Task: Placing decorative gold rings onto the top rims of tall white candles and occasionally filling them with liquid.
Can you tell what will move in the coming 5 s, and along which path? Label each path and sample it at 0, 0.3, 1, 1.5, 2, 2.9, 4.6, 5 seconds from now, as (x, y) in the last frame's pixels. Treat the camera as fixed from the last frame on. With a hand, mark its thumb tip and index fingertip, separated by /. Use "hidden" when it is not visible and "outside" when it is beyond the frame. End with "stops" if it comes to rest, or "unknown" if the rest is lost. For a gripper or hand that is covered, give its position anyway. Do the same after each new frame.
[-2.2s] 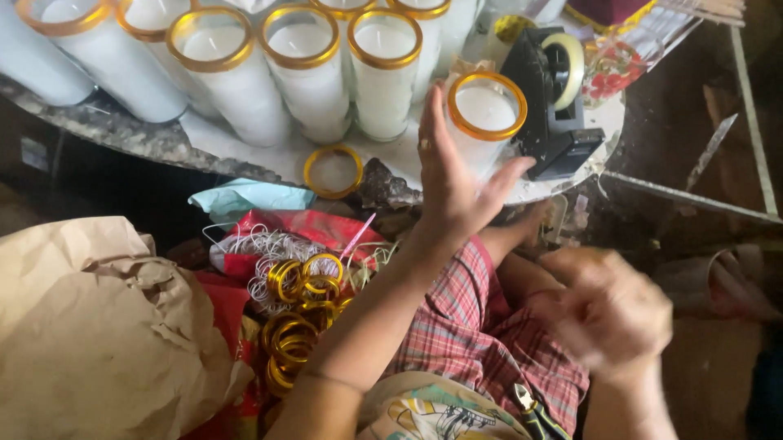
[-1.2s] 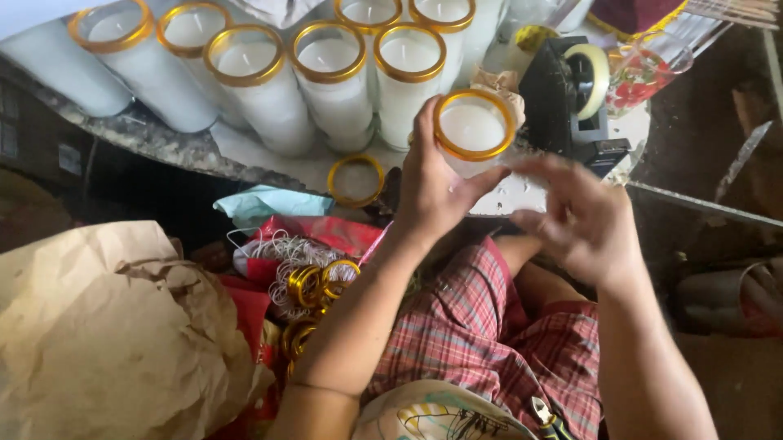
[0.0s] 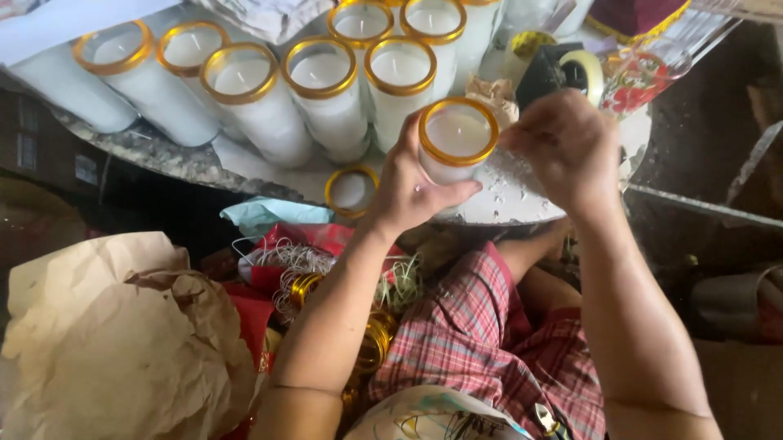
white glass candle with gold rim: (454, 153) (456, 155) (460, 148) (458, 147) (454, 133) stops
white glass candle: hidden hidden hidden hidden hidden hidden (224, 11) outside
left hand: (480, 188)/(442, 108) (471, 195)/(443, 100) (490, 176)/(449, 97) (486, 180)/(446, 102) (421, 181)/(372, 150) (380, 196)/(375, 195) outside (206, 3)/outside
right hand: (498, 131)/(512, 119) (499, 126)/(511, 98) (494, 139)/(501, 107) (521, 55)/(544, 124) (455, 199)/(491, 160) (464, 171)/(478, 168) (390, 212)/(388, 199) (386, 213)/(386, 200)

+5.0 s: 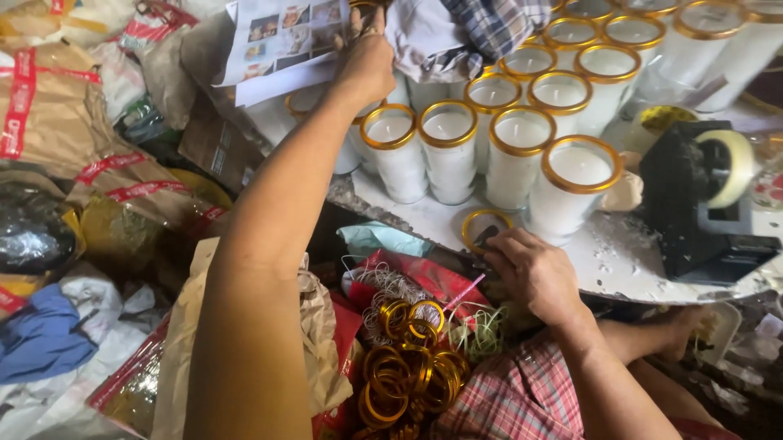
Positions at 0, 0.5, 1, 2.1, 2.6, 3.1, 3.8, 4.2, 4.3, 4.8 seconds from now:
white glass candle with gold rim: (571, 186) (571, 186) (571, 186) (571, 186) (571, 186) (571, 186) (598, 202) (412, 149) (399, 142) (400, 164)
white glass candle: (382, 67) (399, 84) (431, 113) hidden hidden (686, 410) (703, 422) (678, 386) (646, 366) (560, 308)
white glass candle with gold rim: (396, 154) (396, 154) (396, 154) (410, 113) stops
white glass candle with gold rim: (449, 152) (449, 152) (449, 152) (449, 152) (441, 154) (369, 130) (359, 144) stops
right hand: (487, 254)/(489, 243) (490, 259)/(492, 246) (484, 280)/(510, 213) unknown

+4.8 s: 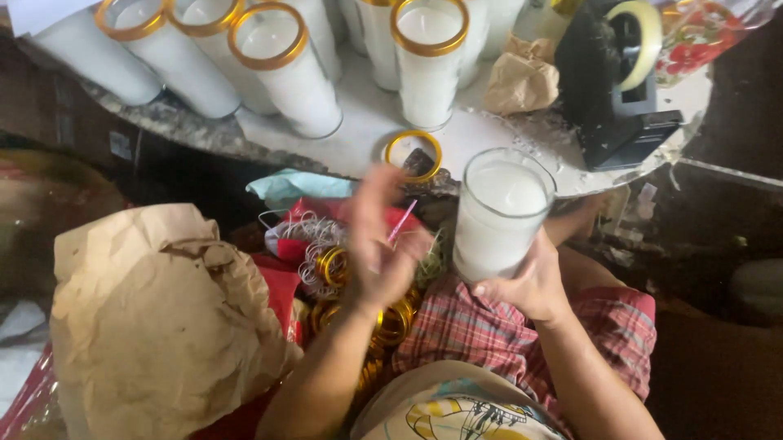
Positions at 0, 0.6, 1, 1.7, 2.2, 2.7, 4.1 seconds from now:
white glass candle: (499, 218) (400, 229) (476, 216) (495, 163) (511, 126) (507, 120) (526, 130)
gold ring: (412, 156) (418, 151) (573, 150) (599, 118) (528, 90) (519, 89) (536, 95)
left hand: (424, 223)/(383, 163) (366, 217)/(412, 213) (434, 199)/(502, 211) (514, 210)/(489, 134) (532, 160)/(475, 67) (531, 152)/(492, 55) (567, 141)/(504, 64)
right hand: (458, 292)/(494, 202) (431, 173)/(432, 173) (549, 187)/(548, 178) (581, 155)/(579, 143) (541, 117)/(540, 107) (527, 118)/(524, 110) (596, 74)/(586, 53)

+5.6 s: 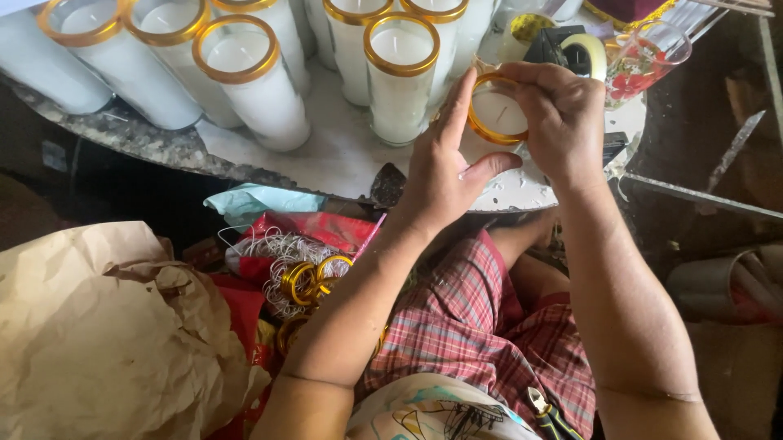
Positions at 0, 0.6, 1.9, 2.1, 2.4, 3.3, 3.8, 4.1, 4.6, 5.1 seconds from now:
left hand: (519, 160)/(468, 73) (519, 170)/(465, 78) (513, 149)/(472, 59) (515, 150)/(472, 61) (522, 148)/(472, 51) (604, 161)/(625, 173) (610, 158)/(615, 171) (560, 192)/(573, 191) (431, 106)/(439, 96) (489, 150)/(441, 85)
right hand: (516, 82)/(501, 69) (538, 135)/(551, 94) (510, 132)/(534, 82) (512, 131)/(536, 82) (518, 133)/(546, 78) (733, 284)/outside (626, 379)/(651, 371) (650, 314)/(672, 304) (662, 207)/(673, 204) (610, 258)/(625, 248)

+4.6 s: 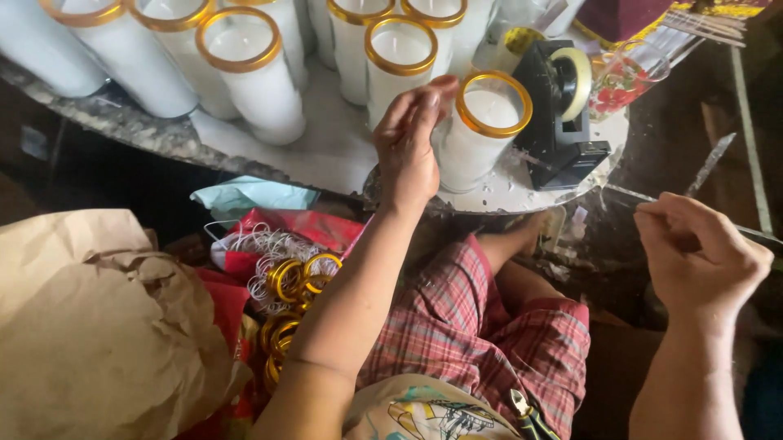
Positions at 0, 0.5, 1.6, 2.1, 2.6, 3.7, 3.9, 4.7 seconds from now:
white glass candle: (480, 132) (479, 126) (455, 139) (444, 149) (454, 138) (446, 139) (448, 140) (454, 136)
gold ring: (493, 104) (486, 103) (463, 116) (453, 125) (459, 115) (453, 115) (454, 116) (463, 109)
left hand: (434, 97)/(442, 88) (486, 145)/(444, 78) (489, 163)/(444, 70) (458, 185)/(466, 76) (487, 159)/(434, 85) (480, 163)/(427, 79) (479, 163)/(430, 78) (482, 157)/(440, 68)
right hand: (646, 207)/(657, 203) (598, 252)/(613, 242) (517, 195)/(528, 142) (499, 111)/(495, 106) (491, 203)/(497, 173) (515, 194)/(514, 205) (514, 126)/(525, 118) (502, 95)/(487, 75)

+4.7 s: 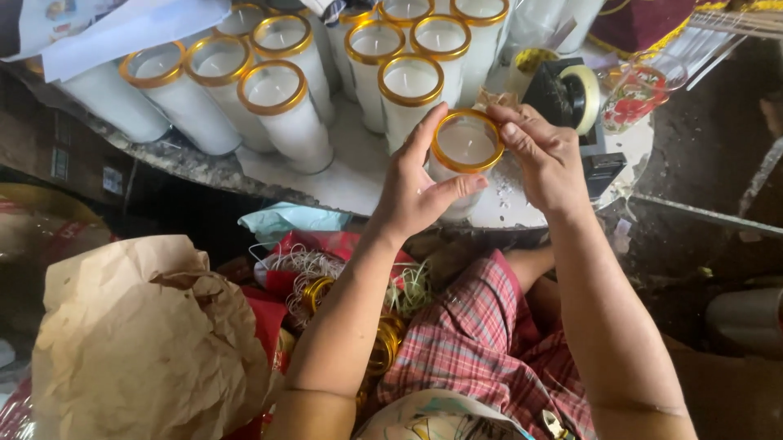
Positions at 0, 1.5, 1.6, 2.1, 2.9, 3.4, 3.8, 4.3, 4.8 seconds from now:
white glass candle: (462, 165) (471, 163) (471, 163) (471, 163) (471, 163) (471, 163) (471, 163) (470, 170) (478, 165)
strip of clear tape: hidden hidden (622, 178) (609, 166) (500, 200) (505, 228) (578, 283) (581, 259) (553, 198)
left hand: (488, 184)/(445, 106) (619, 213)/(627, 217) (620, 218)/(624, 219) (463, 207)/(423, 153) (469, 209)/(472, 206) (517, 248)/(517, 218) (384, 157)/(390, 147) (447, 123)/(446, 117) (521, 186)/(449, 120)
right hand: (505, 125)/(492, 108) (649, 209)/(667, 183) (615, 185)/(629, 157) (616, 190)/(617, 155) (538, 222)/(529, 185) (528, 238)/(520, 210) (621, 290)/(639, 258) (610, 263)/(621, 245) (498, 350)/(516, 325)

